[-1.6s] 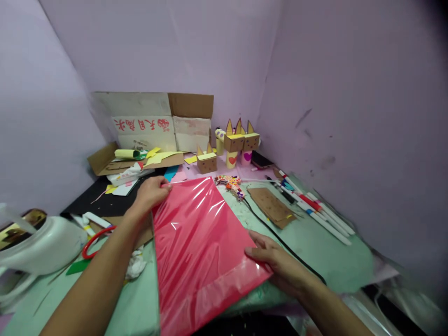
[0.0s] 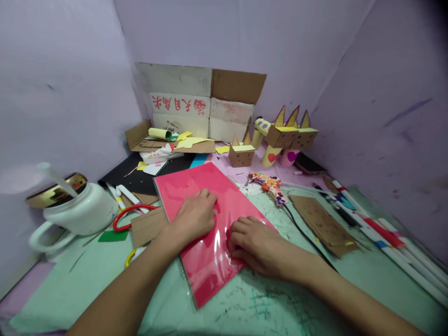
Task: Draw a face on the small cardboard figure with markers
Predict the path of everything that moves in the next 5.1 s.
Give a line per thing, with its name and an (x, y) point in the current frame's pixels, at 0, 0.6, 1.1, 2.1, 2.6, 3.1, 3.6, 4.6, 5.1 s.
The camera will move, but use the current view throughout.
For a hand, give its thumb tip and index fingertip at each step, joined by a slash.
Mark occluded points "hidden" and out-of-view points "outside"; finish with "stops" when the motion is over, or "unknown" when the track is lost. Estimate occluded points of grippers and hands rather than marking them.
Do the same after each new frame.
pack of colored paper in clear plastic sleeve: (209, 221) (208, 223) (209, 223) (219, 215) (226, 215) (228, 215) (222, 214) (214, 214) (221, 213)
left hand: (212, 208)/(214, 207) (214, 210)/(215, 208) (216, 210)/(215, 209) (248, 281)/(249, 238) (241, 244)/(227, 249) (245, 238)/(232, 251) (236, 237)/(227, 249) (234, 263)/(235, 258) (240, 256)/(234, 255)
right hand: (235, 250)/(235, 254) (236, 247)/(235, 252) (258, 264)/(247, 266) (287, 298)/(263, 285) (283, 298)/(263, 286) (275, 300)/(253, 269) (267, 291)/(249, 269) stops

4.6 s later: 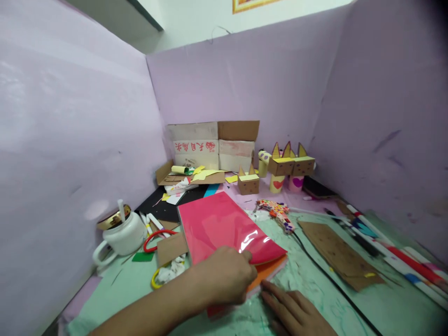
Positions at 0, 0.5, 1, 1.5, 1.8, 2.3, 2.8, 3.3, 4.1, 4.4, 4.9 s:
orange paper sheet: (266, 273) (266, 273) (266, 273) (283, 269) (283, 270) hidden hidden hidden hidden hidden hidden
left hand: (242, 285)/(244, 282) (248, 279)/(244, 280) (248, 279)/(243, 277) (245, 279)/(242, 279) (246, 277)/(242, 279) (250, 277)/(243, 278) (249, 276)/(241, 277) (245, 267)/(239, 272) (248, 272)/(241, 274) (246, 275)/(242, 274) (246, 270)/(239, 273)
right hand: (275, 315)/(260, 295) (277, 318)/(259, 293) (275, 318)/(259, 294) (276, 319)/(260, 293) (276, 317)/(258, 291) (279, 328)/(255, 281) (283, 335)/(255, 279) (279, 329)/(256, 289) (279, 335)/(252, 285) outside/(250, 281) (277, 335)/(254, 288)

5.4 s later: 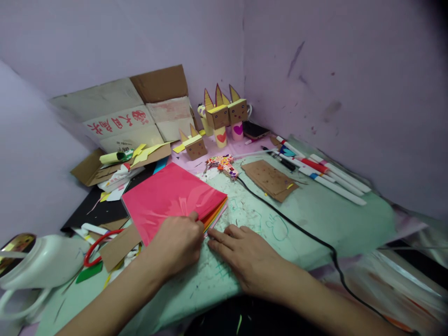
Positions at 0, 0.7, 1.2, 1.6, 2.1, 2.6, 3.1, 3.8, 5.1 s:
left hand: (198, 235)/(195, 238) (193, 231)/(191, 236) (188, 224)/(185, 232) (190, 227)/(187, 234) (188, 232)/(187, 234) (184, 235)/(187, 234) (187, 233)/(188, 232) (190, 228)/(187, 229) (190, 225)/(193, 228)
right hand: (228, 268)/(209, 246) (227, 269)/(208, 244) (215, 250)/(201, 231) (212, 238)/(206, 209) (196, 240)/(193, 220) (204, 233)/(198, 214) (206, 233)/(201, 215) (194, 239)/(193, 217) (202, 233)/(196, 214)

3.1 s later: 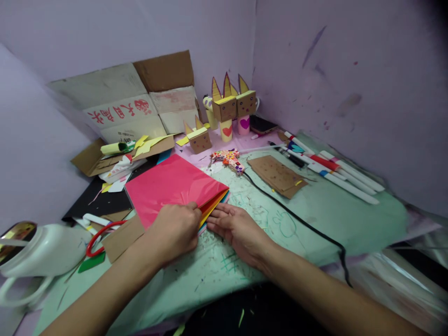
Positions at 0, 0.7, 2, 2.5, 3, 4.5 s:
left hand: (191, 227)/(192, 226) (194, 222)/(191, 223) (194, 219)/(196, 222) (194, 218)/(198, 221) (192, 221)/(198, 224) (197, 217)/(200, 216)
right hand: (213, 227)/(207, 208) (201, 232)/(199, 211) (208, 227)/(202, 208) (209, 227)/(204, 209) (205, 219)/(195, 210) (203, 212)/(201, 213)

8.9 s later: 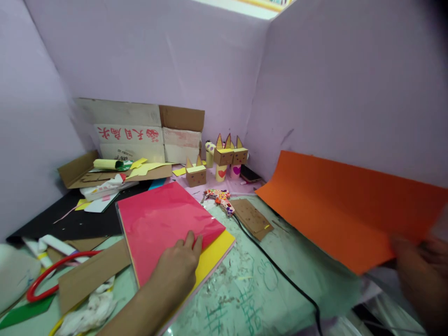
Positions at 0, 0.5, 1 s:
left hand: (182, 259)/(199, 238) (188, 257)/(198, 238) (188, 248)/(193, 256)

